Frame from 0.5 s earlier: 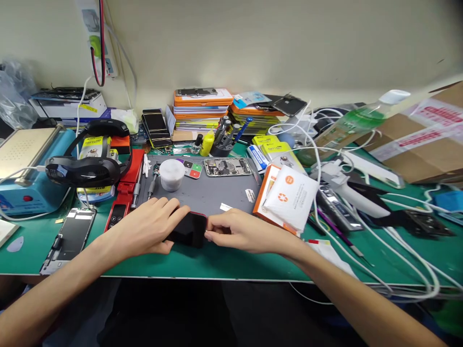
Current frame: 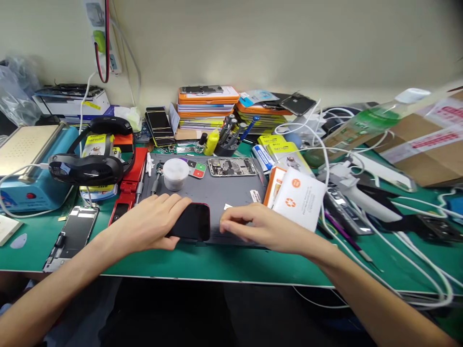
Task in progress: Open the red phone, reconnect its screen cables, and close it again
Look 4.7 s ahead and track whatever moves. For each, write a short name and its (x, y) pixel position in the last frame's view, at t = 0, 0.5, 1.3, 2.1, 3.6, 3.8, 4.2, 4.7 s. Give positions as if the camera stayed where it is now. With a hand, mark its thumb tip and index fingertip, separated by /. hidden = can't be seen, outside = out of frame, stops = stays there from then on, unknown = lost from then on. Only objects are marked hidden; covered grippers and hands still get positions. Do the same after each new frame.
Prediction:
left hand: (175, 232)/(187, 205) (177, 238)/(188, 199) (156, 225)/(166, 208) (160, 187)/(163, 187) (169, 166)/(165, 159) (164, 173)/(159, 166) (132, 194)/(130, 204) (78, 287)/(82, 289)
right hand: (219, 217)/(225, 229) (214, 211)/(209, 197) (204, 227)/(195, 207) (207, 186)/(205, 201) (245, 220)/(235, 210) (244, 219)/(234, 209) (180, 229)/(168, 221) (145, 208)/(139, 215)

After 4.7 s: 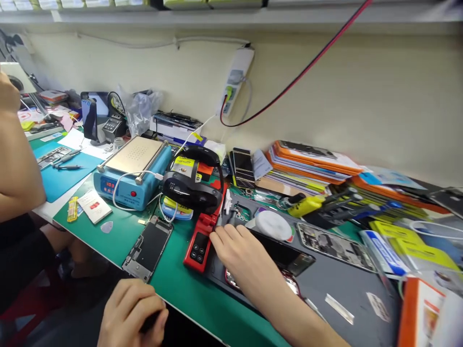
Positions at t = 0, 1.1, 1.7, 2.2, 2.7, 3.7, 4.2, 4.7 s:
red phone: (260, 279) (260, 279) (260, 275) hidden hidden (265, 269) stops
gray precision screwdriver: hidden (373, 269) (317, 262) (308, 257) (302, 259) (320, 258) (319, 255) (315, 257)
slim black hand tool: (150, 321) hidden hidden hidden hidden (243, 267) stops
left hand: (156, 299)/(164, 304) (220, 298)/(238, 303) (275, 309)/(279, 297) unknown
right hand: (230, 242)/(220, 247) (395, 248)/(365, 234) (294, 268)/(340, 251) (294, 265)/(325, 242) (297, 276)/(326, 250) (290, 260)/(336, 245) (292, 258)/(333, 242) (308, 271)/(324, 243)

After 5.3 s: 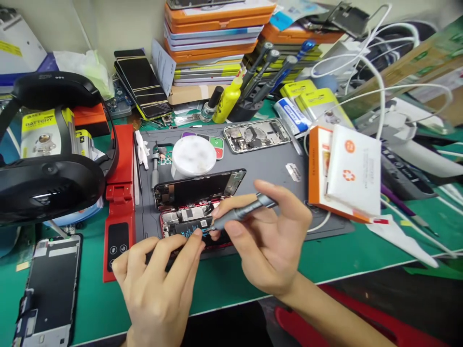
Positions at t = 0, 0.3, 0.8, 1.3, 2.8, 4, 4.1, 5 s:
gray precision screwdriver: (242, 211) (234, 201) (223, 209) hidden (201, 196) (226, 206) (213, 205) hidden
slim black hand tool: (150, 256) (157, 253) (161, 251) (161, 251) (160, 253) (150, 256) (153, 252) (156, 252)
left hand: (191, 237)/(199, 234) (194, 241)/(200, 238) (194, 240)/(198, 238) (192, 239)/(198, 236) (190, 244)/(193, 239) stops
right hand: (227, 226)/(259, 184) (218, 214)/(250, 178) (206, 215)/(225, 188) unknown

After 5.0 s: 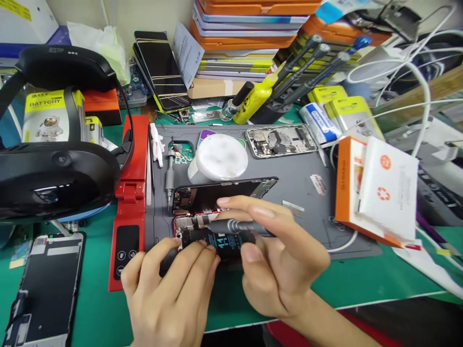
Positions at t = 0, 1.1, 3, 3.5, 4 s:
red phone: (216, 239) (216, 241) (247, 237) stops
gray precision screwdriver: hidden (233, 234) hidden (354, 233) (350, 228)
slim black hand tool: (169, 260) hidden (326, 260) hidden hidden
small metal connector cover plate: (206, 221) (206, 221) hidden (315, 204) (318, 202)
left hand: (206, 252)/(213, 250) (202, 253)/(209, 254) (348, 240)/(341, 246) (292, 208)/(294, 198) (290, 214)/(294, 200)

